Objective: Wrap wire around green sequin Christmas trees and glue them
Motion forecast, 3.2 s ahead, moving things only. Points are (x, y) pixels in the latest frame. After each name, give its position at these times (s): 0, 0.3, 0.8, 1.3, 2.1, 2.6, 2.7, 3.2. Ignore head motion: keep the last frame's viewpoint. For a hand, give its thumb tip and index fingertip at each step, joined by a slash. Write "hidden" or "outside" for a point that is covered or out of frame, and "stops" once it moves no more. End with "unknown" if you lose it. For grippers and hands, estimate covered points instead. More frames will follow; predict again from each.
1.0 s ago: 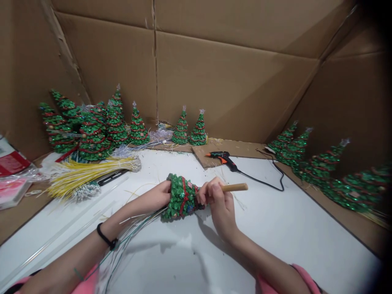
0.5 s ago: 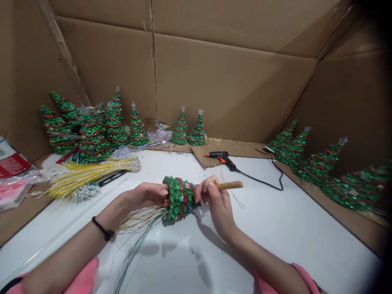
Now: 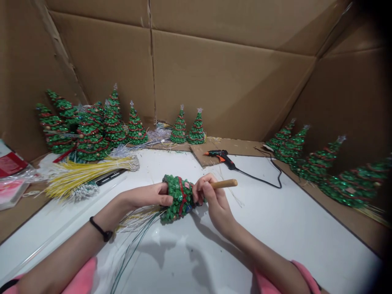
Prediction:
wooden-handled awl: (220, 185) (218, 187) (213, 192) (224, 176) (220, 185) (220, 186) stops
left hand: (173, 201)/(188, 199) (175, 198)/(189, 196) (176, 187)/(186, 192) (178, 193)/(192, 193) (179, 197)/(191, 190) (183, 197)/(191, 191) stops
right hand: (204, 181)/(201, 192) (204, 182)/(202, 194) (201, 186)/(199, 197) (212, 172)/(208, 186) (205, 181)/(202, 193) stops

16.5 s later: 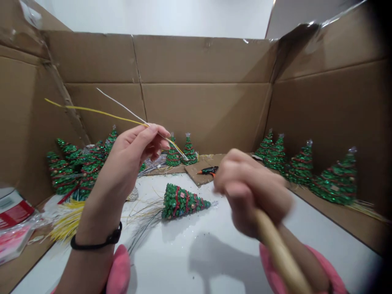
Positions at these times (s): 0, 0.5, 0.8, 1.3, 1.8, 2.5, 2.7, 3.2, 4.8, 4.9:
wooden-handled awl: hidden (218, 178) (225, 173) (236, 159) (282, 144) (239, 185) (225, 187) (231, 163) (289, 137) (289, 137)
yellow and white LED wire pair: (132, 119) (149, 129) (131, 122) (126, 157) (215, 164) (307, 165) (304, 164) (245, 204) (267, 203) (266, 202)
left hand: (160, 129)/(170, 138) (172, 132)/(182, 140) (172, 135)/(181, 138) (185, 144)/(194, 139) (154, 128)/(158, 145) (169, 133)/(211, 152) (173, 135)/(211, 154) (109, 114)/(106, 147) unknown

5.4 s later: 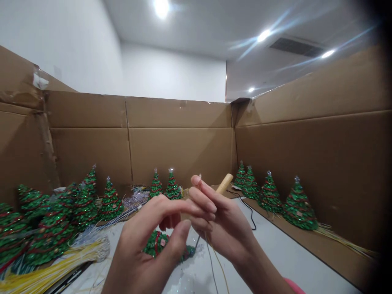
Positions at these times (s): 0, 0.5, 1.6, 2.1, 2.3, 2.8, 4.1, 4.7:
wooden-handled awl: (220, 190) (209, 201) (209, 200) (208, 200) (210, 200) (209, 201) (208, 200) (219, 209)
yellow and white LED wire pair: (210, 245) (199, 261) (197, 257) (197, 257) (197, 258) (197, 258) (198, 259) (202, 260)
left hand: (186, 218)/(190, 216) (179, 203)/(176, 202) (184, 207)/(182, 205) (184, 209)/(183, 203) (187, 211)/(185, 206) (189, 211)/(184, 205) (187, 210)/(187, 206) (175, 200)/(184, 218)
right hand: (203, 182)/(200, 183) (188, 195)/(186, 198) (186, 193)/(183, 198) (186, 192)/(184, 198) (186, 192)/(184, 197) (186, 193)/(182, 196) (185, 192)/(183, 196) (191, 197)/(189, 206)

